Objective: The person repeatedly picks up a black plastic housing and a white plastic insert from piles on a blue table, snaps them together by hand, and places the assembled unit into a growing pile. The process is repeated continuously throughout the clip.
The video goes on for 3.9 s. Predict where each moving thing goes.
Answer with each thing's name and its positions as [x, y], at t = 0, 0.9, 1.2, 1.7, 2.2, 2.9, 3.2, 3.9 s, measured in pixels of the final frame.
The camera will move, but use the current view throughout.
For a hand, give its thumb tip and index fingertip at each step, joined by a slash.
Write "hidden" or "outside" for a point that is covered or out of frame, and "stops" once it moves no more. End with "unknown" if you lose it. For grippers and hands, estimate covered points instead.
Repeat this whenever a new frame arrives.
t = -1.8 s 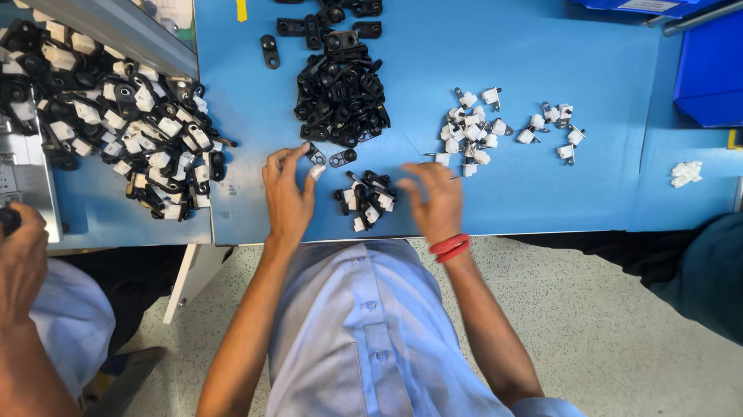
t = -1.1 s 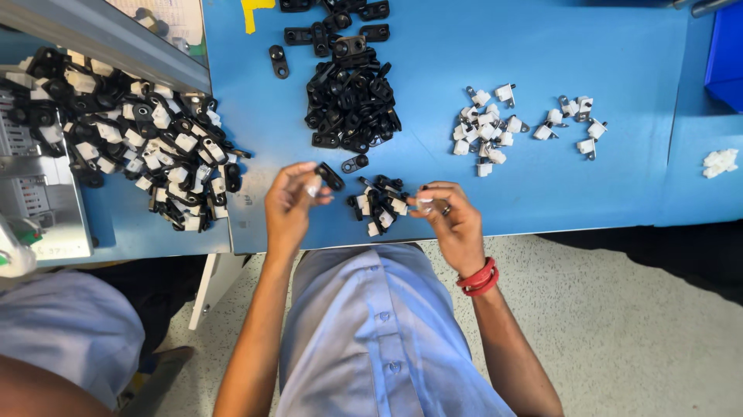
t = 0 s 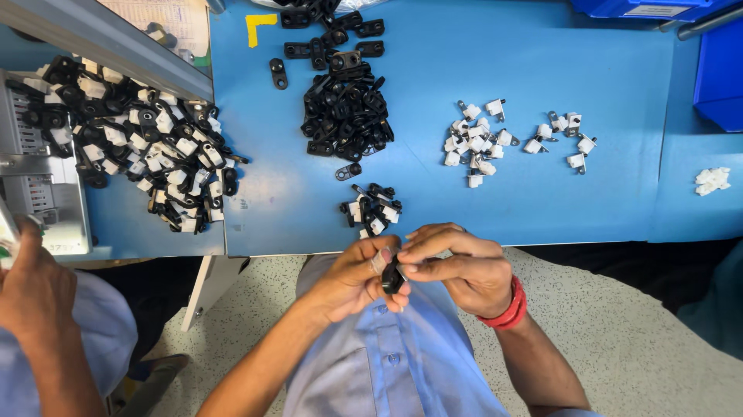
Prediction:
black plastic housing: [391, 276] [407, 274] [406, 241] [427, 246] [421, 241] [420, 259] [415, 259] [404, 259]
white plastic insert: [405, 265] [414, 259] [413, 248] [439, 257] [445, 253] [427, 286] [424, 281] [416, 261]
left hand: [383, 253]/[400, 262] [394, 257]/[388, 249] [393, 257]/[389, 251] [416, 261]/[420, 253] [406, 255]/[407, 248] [411, 261]/[414, 254] [391, 257]/[403, 247] [393, 248]/[406, 235]
right hand: [421, 261]/[412, 270] [425, 253]/[417, 252] [425, 252]/[419, 236] [426, 271]/[443, 244] [421, 255]/[445, 239] [408, 306]/[426, 266] [408, 298]/[429, 265] [404, 283]/[417, 248]

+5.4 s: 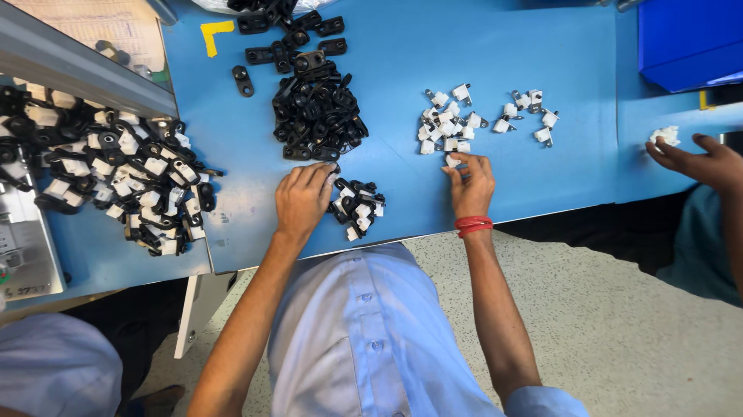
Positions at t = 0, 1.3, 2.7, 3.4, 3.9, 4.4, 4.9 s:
black plastic housing: [332, 169] [402, 238] [408, 243] [389, 244] [387, 235] [390, 248] [422, 243]
white plastic insert: [453, 161] [413, 240] [417, 250] [402, 244] [402, 243] [401, 259] [426, 264]
left hand: [331, 179]/[331, 164] [374, 250]/[376, 240] [383, 251]/[391, 240] [362, 230]/[362, 230] [366, 231]/[370, 228] [370, 235]/[371, 234] [384, 246]/[392, 229]
right hand: [447, 167]/[454, 154] [405, 241]/[401, 217] [401, 254]/[414, 230] [388, 239]/[404, 211] [385, 234]/[403, 223] [377, 273]/[396, 241] [387, 280]/[413, 240]

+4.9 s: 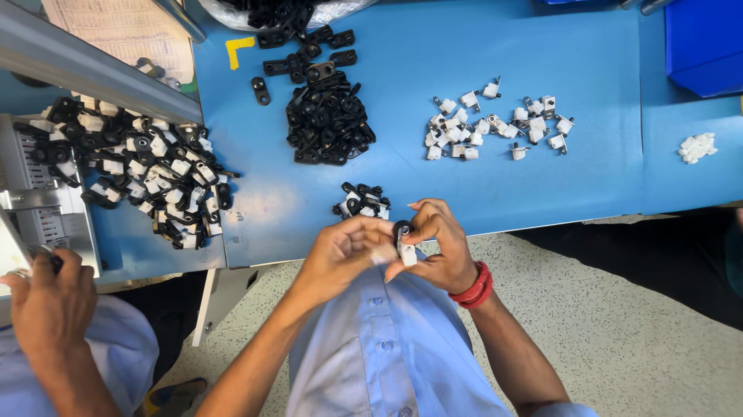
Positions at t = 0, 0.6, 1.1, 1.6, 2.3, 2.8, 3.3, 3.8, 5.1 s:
black plastic housing: [402, 233] [406, 201] hidden hidden hidden hidden hidden hidden hidden
white plastic insert: [407, 254] [421, 212] hidden hidden hidden hidden hidden hidden hidden
small bunch of assembled black-and-white units: [363, 202] [363, 202] [357, 213] [355, 219] [89, 174] hidden hidden hidden hidden
pile of white plastic inserts: [493, 125] [493, 125] [493, 125] [493, 125] [493, 125] [493, 125] [472, 126] [459, 144] [439, 139]
left hand: [385, 246]/[393, 230] [357, 225]/[362, 202] [368, 250]/[336, 183] [383, 242]/[355, 185] [155, 190]/[58, 170] [128, 208]/[83, 205] [86, 275]/[49, 282] [155, 235]/[131, 236] [289, 194]/[286, 170]
right hand: [386, 278]/[411, 240] [407, 229]/[422, 201] [370, 246]/[364, 184] [374, 239]/[366, 185] [156, 190]/[126, 146] [545, 142]/[558, 131] [521, 114]/[504, 99] [474, 120]/[470, 97] [427, 117]/[429, 104]

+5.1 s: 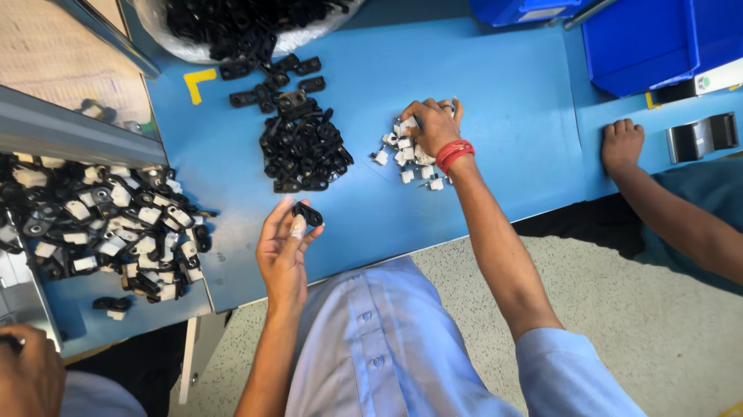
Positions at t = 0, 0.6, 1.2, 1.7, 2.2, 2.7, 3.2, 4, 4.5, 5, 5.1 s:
black plastic housing: [308, 214] [378, 223] [434, 261] [403, 242] [391, 235] [388, 240] [382, 247] [392, 242] [378, 233] [328, 241] hidden
white plastic insert: [410, 123] [409, 228] [462, 253] [418, 240] [400, 244] [409, 239] [396, 265] [404, 258] [392, 244] [337, 236] [341, 245]
left hand: [300, 223]/[292, 200] [380, 238]/[369, 215] [418, 251]/[424, 250] [398, 258]/[392, 247] [382, 245]/[384, 241] [368, 243]/[376, 241] [368, 249]/[370, 242] [377, 257]/[382, 242] [369, 251]/[366, 230] [337, 249]/[325, 229] [333, 233]/[323, 218]
right hand: [406, 132]/[407, 121] [407, 242]/[397, 224] [459, 251]/[457, 248] [417, 246]/[408, 225] [394, 253]/[406, 235] [397, 244]/[409, 231] [389, 282]/[391, 252] [390, 283]/[401, 242] [383, 258]/[386, 232] [387, 193]/[385, 170] [391, 181]/[386, 164]

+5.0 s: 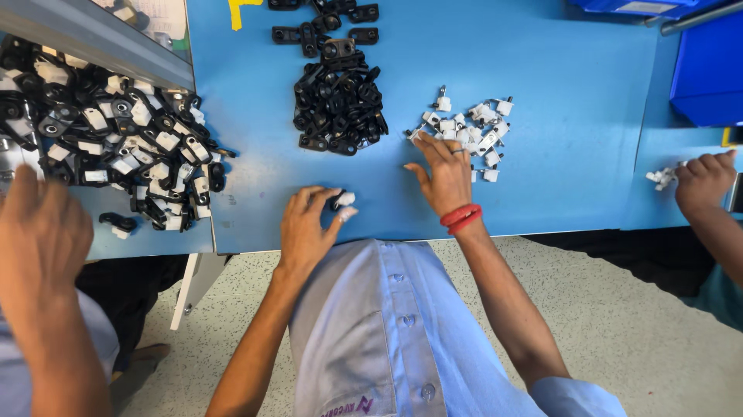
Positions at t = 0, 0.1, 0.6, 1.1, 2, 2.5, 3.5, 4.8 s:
black plastic housing: hidden hidden [374, 194] [395, 213] [408, 229] [420, 239] [415, 224] [391, 218]
white plastic insert: [416, 136] [413, 137] [393, 191] [410, 205] [418, 229] [432, 241] [419, 243] [399, 232]
left hand: [344, 212]/[336, 189] [343, 195]/[337, 176] [364, 210]/[372, 197] [377, 213]/[381, 190] [379, 223]/[385, 214] [385, 232]/[396, 224] [392, 209]/[398, 209] [377, 194]/[371, 200]
right hand: [410, 167]/[415, 142] [418, 156]/[417, 136] [395, 190]/[389, 175] [403, 206]/[403, 187] [408, 234]/[410, 201] [411, 244]/[437, 233] [399, 254]/[415, 226] [379, 244]/[396, 216]

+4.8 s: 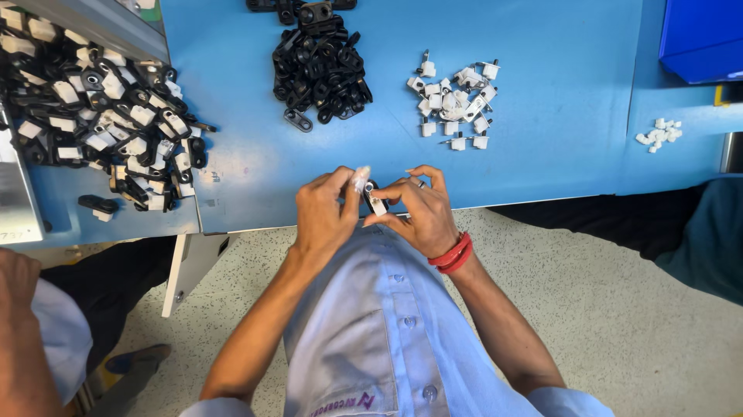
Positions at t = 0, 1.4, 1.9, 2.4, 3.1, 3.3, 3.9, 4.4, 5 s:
black plastic housing: [370, 192] hidden [304, 198] [304, 198] [304, 198] [304, 198] [304, 198] hidden hidden
white plastic insert: [377, 205] [316, 203] [316, 203] [316, 203] [316, 203] [316, 203] [316, 203] hidden hidden
black plastic housing: [298, 120] [333, 179] [377, 246] [366, 276] [358, 268] [370, 272] [407, 206] [403, 187] [409, 147]
white plastic insert: [457, 144] [386, 191] [383, 235] [378, 262] [378, 240] [388, 240] [418, 207] [401, 209] [400, 179]
left hand: [361, 176]/[356, 183] [332, 182]/[323, 169] [368, 244]/[369, 222] [366, 256]/[366, 251] [367, 229]/[376, 227] [365, 234]/[371, 225] [364, 203]/[378, 203] [362, 173]/[367, 181] [373, 187]/[382, 159]
right hand: [365, 226]/[380, 196] [385, 199]/[385, 181] [392, 233]/[388, 224] [388, 258]/[385, 255] [375, 248]/[381, 227] [383, 241]/[397, 224] [401, 210]/[422, 201] [379, 225]/[396, 199] [371, 199]/[398, 172]

